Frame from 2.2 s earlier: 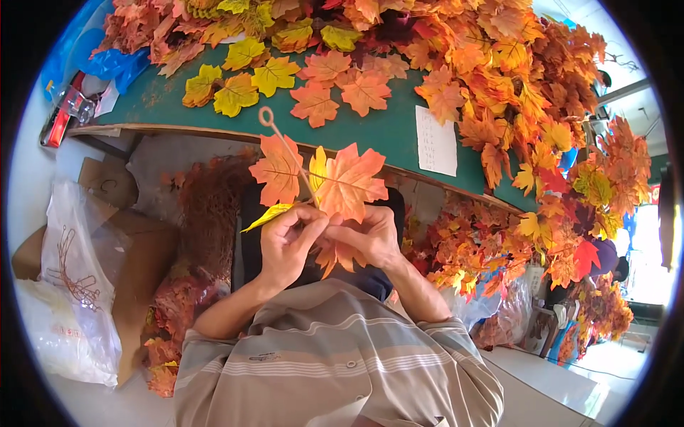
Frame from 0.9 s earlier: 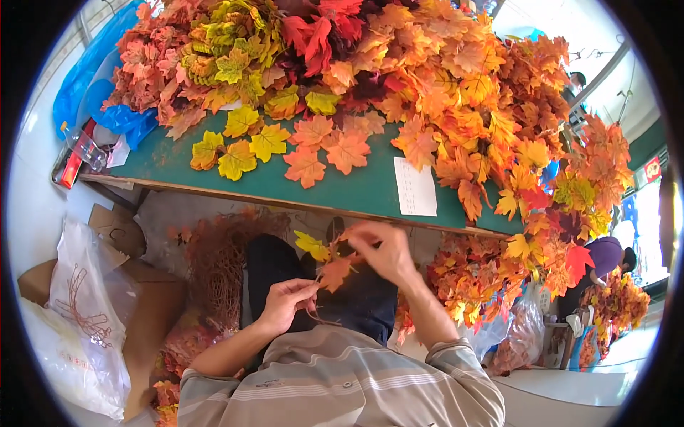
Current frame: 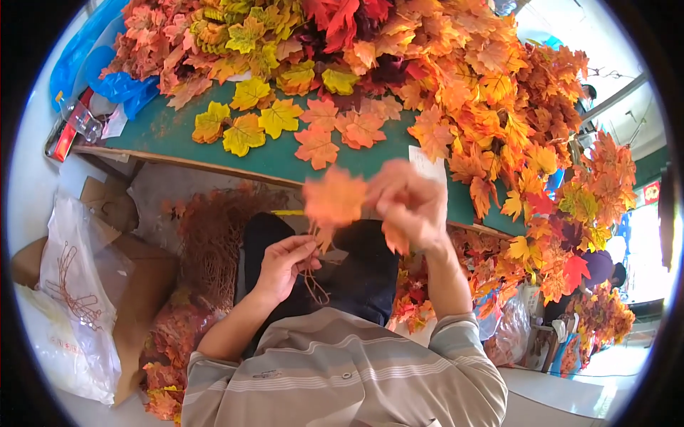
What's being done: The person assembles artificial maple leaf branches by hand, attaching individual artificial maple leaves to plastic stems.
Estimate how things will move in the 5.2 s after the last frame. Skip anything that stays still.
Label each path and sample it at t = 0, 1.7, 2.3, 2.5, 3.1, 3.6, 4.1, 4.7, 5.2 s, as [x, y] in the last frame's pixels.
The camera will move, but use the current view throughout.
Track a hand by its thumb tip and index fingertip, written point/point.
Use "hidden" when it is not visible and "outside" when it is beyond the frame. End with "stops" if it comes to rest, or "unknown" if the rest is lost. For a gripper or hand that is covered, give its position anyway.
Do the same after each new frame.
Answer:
plastic stem with maple leaves: [312, 240] [327, 227] [328, 229] [327, 235] [338, 241] [330, 247] [328, 243] [329, 235] [319, 229]
salmon-pink maple leaf pair: [347, 203] [344, 288] [344, 289] [342, 291] [337, 217] [330, 256] [325, 247] [328, 238] [319, 228]
yellow-orange maple leaf pair: hidden hidden hidden hidden hidden hidden hidden [513, 121] [491, 160]
left hand: [306, 243]/[314, 239] [327, 259]/[329, 255] [330, 262]/[329, 256] [329, 266]/[328, 263] [332, 269]/[334, 267] [318, 267]/[320, 267] [319, 259]/[321, 259] [322, 253]/[324, 251] [317, 244]/[320, 242]
right hand: [383, 198]/[385, 201] [339, 271]/[341, 264] [340, 270]/[342, 265] [337, 270]/[339, 266] [349, 255]/[353, 251] [410, 211]/[415, 197] [512, 107]/[514, 107] [518, 105]/[518, 106] [521, 144]/[520, 145]

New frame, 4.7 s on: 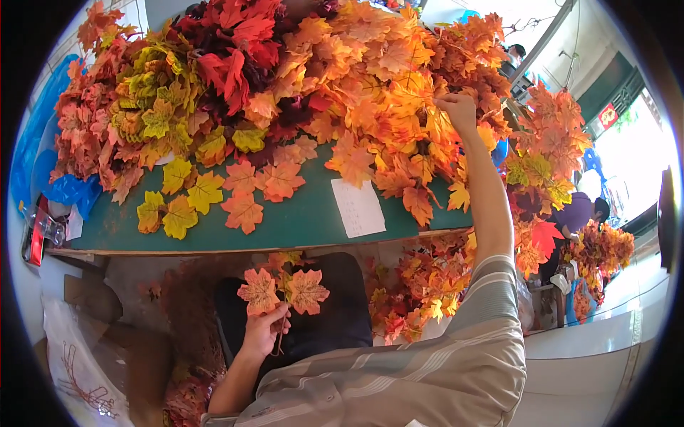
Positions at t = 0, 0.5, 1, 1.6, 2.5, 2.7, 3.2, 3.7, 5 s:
plastic stem with maple leaves: [283, 288] [271, 287] [259, 296] [262, 300] [263, 303] [266, 304] [266, 301] [277, 297] [261, 283]
salmon-pink maple leaf pair: [283, 291] [271, 286] [260, 299] [265, 308] [269, 311] [272, 313] [270, 308] [272, 291] hidden
yellow-orange maple leaf pair: [433, 115] [407, 172] [297, 342] [298, 344] [299, 344] [299, 345] [298, 345] [295, 332] [276, 283]
orange maple leaf pair: [351, 160] [351, 160] [351, 160] [351, 160] [351, 160] [351, 160] [351, 160] [351, 160] [319, 226]
left hand: [282, 306]/[284, 304] [272, 301]/[276, 297] [275, 315]/[272, 309] [283, 320]/[280, 318] [285, 322]/[282, 320] [287, 323]/[283, 321] [284, 319]/[284, 321] [286, 332]/[284, 326] [265, 305]/[266, 301]
right hand: [432, 98]/[434, 98] [433, 145]/[432, 145] [293, 323]/[292, 317] [295, 326]/[294, 319] [297, 327]/[295, 320] [297, 326]/[295, 322] [295, 325]/[296, 318] [291, 310]/[294, 307] [322, 217]/[323, 213]

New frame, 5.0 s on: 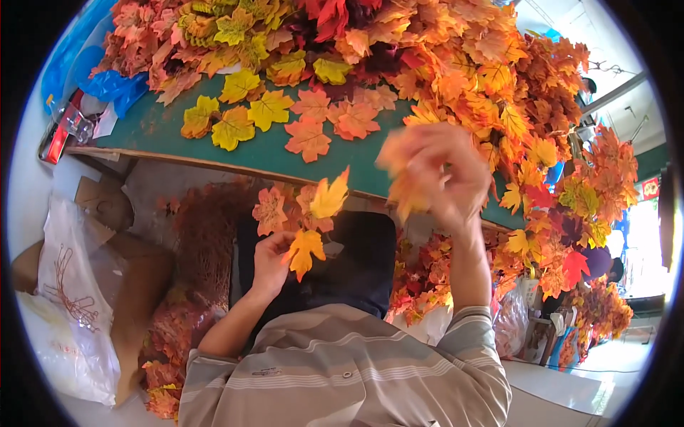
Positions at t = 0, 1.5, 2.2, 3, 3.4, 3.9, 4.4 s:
plastic stem with maple leaves: [302, 217] [313, 225] [312, 226] [314, 230] [309, 233] [317, 227] [339, 239]
yellow-orange maple leaf pair: [318, 221] [299, 222] [298, 225] [296, 234] [286, 235] [317, 207] [336, 222]
orange maple leaf pair: [406, 171] [329, 283] [330, 283] [335, 286] [341, 283] [335, 273] [341, 268]
left hand: [299, 242]/[301, 237] [309, 255]/[316, 250] [310, 258]/[316, 250] [309, 261]/[317, 258] [308, 258]/[315, 252] [316, 284]/[315, 264] [303, 267]/[300, 265]
right hand: [411, 163]/[415, 159] [328, 268]/[326, 262] [325, 269]/[325, 262] [322, 267]/[320, 263] [320, 262]/[319, 261] [328, 251]/[325, 253] [336, 252]/[332, 257]

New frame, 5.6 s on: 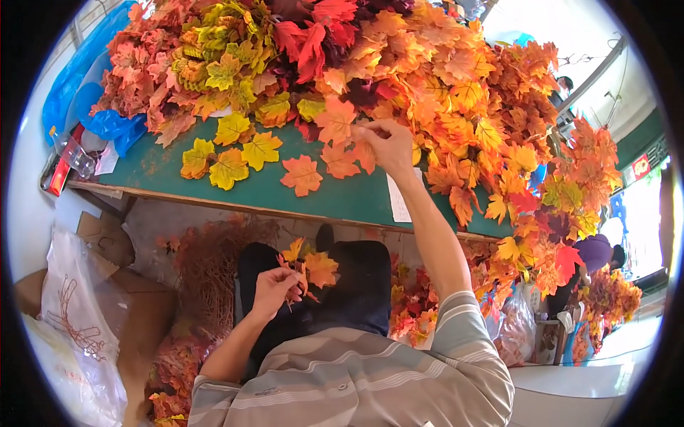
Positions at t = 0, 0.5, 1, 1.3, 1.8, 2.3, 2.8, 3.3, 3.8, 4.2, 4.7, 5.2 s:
salmon-pink maple leaf pair: [344, 130] [325, 296] [326, 291] [323, 305] [327, 310] [324, 316] [326, 317] [328, 311] [336, 305] [331, 294] hidden hidden
left hand: [297, 274]/[299, 275] [297, 271]/[303, 272] [296, 274]/[301, 278] [295, 272]/[301, 276] [301, 280]/[306, 284] [305, 281]/[310, 285] [308, 286]/[313, 287] [309, 280]/[313, 282] [308, 294]/[316, 295] [300, 282]/[311, 287] [292, 279]/[302, 279] [299, 284]/[306, 286]
right hand: [363, 133]/[367, 129] [309, 277]/[310, 274] [325, 269]/[325, 265] [320, 286]/[325, 282] [324, 284]/[326, 281] [323, 296]/[321, 290] [325, 298]/[324, 292] [319, 286]/[319, 284] [324, 281]/[323, 282] [336, 258]/[332, 254] [343, 124]/[342, 119] [347, 118]/[347, 117]

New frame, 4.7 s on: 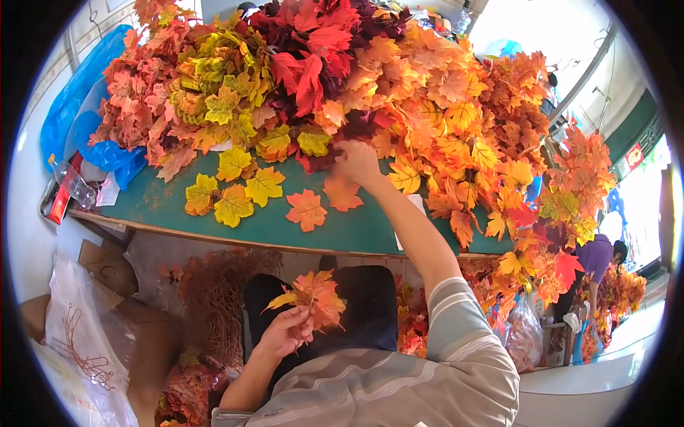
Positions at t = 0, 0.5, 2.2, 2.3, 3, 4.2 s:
plastic stem with maple leaves: [312, 299] [313, 301] [295, 281] [291, 280] [289, 284] [305, 290]
red and burgundy leaf pair: [317, 161] [322, 161] hidden hidden [321, 327] [340, 330]
left hand: [301, 310]/[310, 310] [308, 315]/[315, 316] [296, 293]/[300, 294] [293, 292]/[298, 293] [313, 307]/[311, 307] [342, 311]/[339, 308]
right hand: [340, 154]/[340, 149] [344, 147]/[344, 146] [343, 315]/[334, 310] [344, 318]/[336, 313] [326, 317]/[328, 306] [348, 313]/[356, 308]

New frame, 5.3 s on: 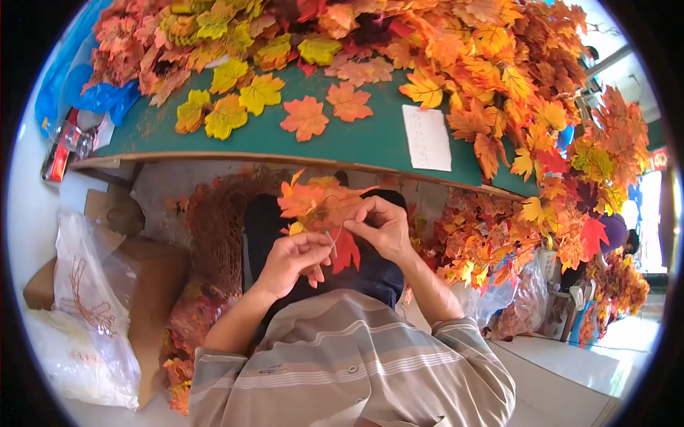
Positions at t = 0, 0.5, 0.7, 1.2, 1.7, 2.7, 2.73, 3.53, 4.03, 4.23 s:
plastic stem with maple leaves: [321, 208] [320, 207] [321, 204] [314, 213] [307, 211] [272, 212] [272, 213] [298, 211] [313, 199] [318, 204]
red and burgundy leaf pair: [344, 251] [335, 253] [339, 250] [334, 263] [327, 258] [252, 238] [255, 238] [279, 244] [295, 268] [320, 286]
yellow-green maple leaf pair: [248, 85] [248, 85] [248, 85] [248, 85] [248, 85] [318, 184] [329, 207] [321, 276] [308, 271] [300, 265]
left hand: [322, 249]/[329, 244] [326, 244]/[325, 240] [317, 231]/[314, 227] [318, 240]/[315, 239] [309, 241]/[309, 238] [251, 228]/[260, 220] [252, 227]/[262, 219] [290, 243]/[293, 234] [311, 240]/[310, 218] [318, 254]/[318, 242]
right hand: [350, 222]/[360, 220] [336, 221]/[344, 221] [337, 221]/[343, 219] [325, 226]/[330, 222] [318, 221]/[322, 217] [326, 156]/[328, 155] [331, 179]/[333, 177] [309, 255]/[311, 249] [290, 245]/[296, 239] [294, 243]/[297, 236]

